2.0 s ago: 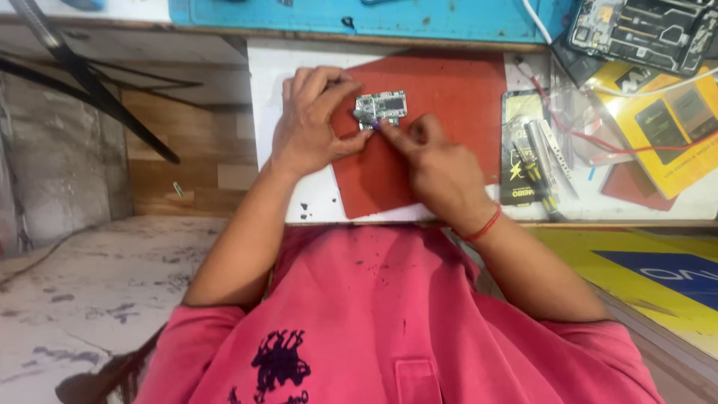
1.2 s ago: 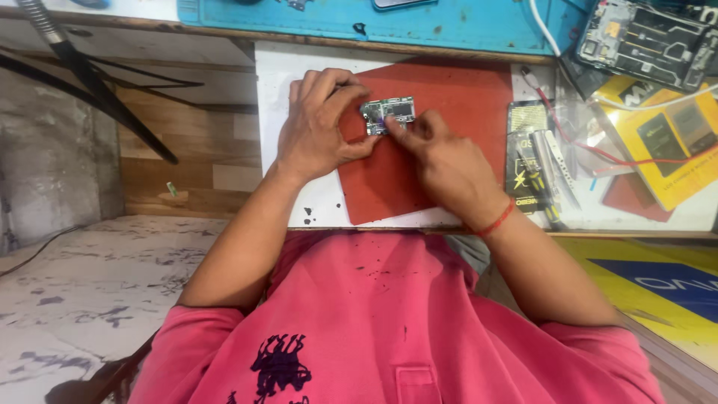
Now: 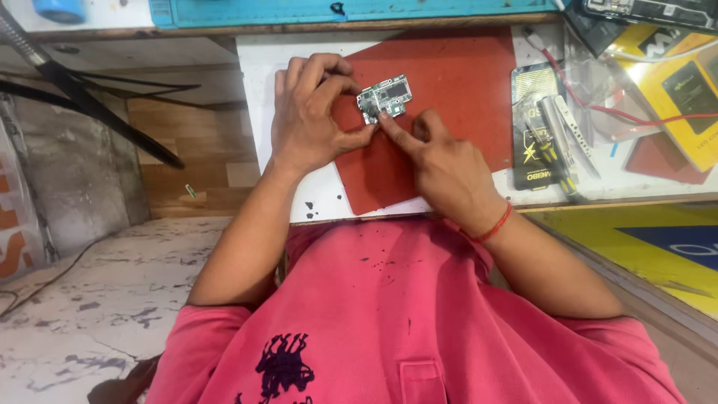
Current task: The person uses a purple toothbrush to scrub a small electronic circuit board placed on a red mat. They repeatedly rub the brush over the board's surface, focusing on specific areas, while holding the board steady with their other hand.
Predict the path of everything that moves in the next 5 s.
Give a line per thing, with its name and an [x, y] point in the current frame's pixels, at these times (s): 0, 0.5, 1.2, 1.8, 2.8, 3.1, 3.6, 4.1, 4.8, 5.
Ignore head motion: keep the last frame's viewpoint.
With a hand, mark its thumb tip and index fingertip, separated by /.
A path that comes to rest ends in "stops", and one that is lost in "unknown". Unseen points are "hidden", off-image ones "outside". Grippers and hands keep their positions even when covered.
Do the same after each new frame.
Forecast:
purple toothbrush: [379, 114] [384, 97] [393, 105] [367, 108] [380, 114] [389, 105] [390, 75] [375, 107] [406, 107] [400, 112]
left hand: [367, 129]/[349, 100] [367, 128]/[348, 102] [367, 125]/[345, 96] [363, 125]/[342, 93] [367, 127]/[348, 92] [370, 123]/[348, 88] [372, 126]/[346, 84] [371, 128]/[346, 81] [377, 121]/[357, 88] [380, 119]/[360, 87]
right hand: [428, 142]/[389, 110] [424, 137]/[388, 100] [435, 141]/[398, 101] [418, 131]/[376, 99] [428, 140]/[389, 108] [430, 130]/[392, 96] [438, 107]/[390, 86] [434, 116]/[384, 92] [446, 141]/[411, 103] [441, 146]/[407, 107]

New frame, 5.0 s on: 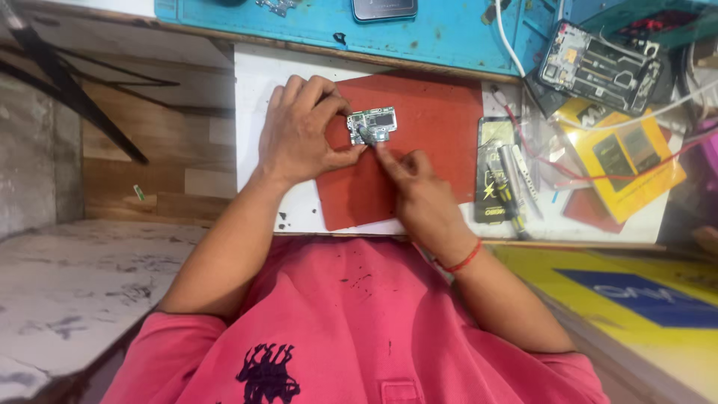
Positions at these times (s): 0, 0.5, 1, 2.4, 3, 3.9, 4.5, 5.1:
purple toothbrush: [375, 144] [369, 147] [384, 140] [375, 130] [390, 111] [389, 133] [375, 138] [397, 123]
right hand: [408, 179]/[383, 140] [402, 176]/[378, 140] [411, 173]/[391, 130] [405, 169]/[382, 130] [411, 161]/[392, 121] [415, 158]/[386, 128] [410, 163]/[382, 129] [411, 172]/[394, 133]

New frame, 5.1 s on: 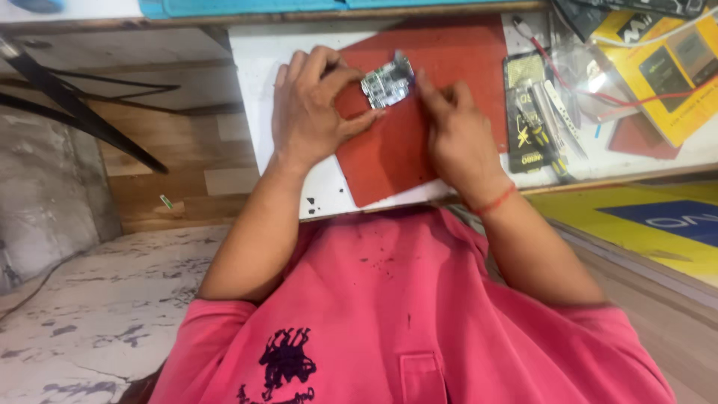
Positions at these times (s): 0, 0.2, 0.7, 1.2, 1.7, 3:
purple toothbrush: [413, 74] [404, 79] [407, 93] [391, 100] [389, 92] [406, 64]
right hand: [436, 126]/[411, 85] [435, 121]/[405, 81] [440, 127]/[415, 84] [438, 124]/[403, 89] [430, 118]/[395, 81] [438, 113]/[403, 83]

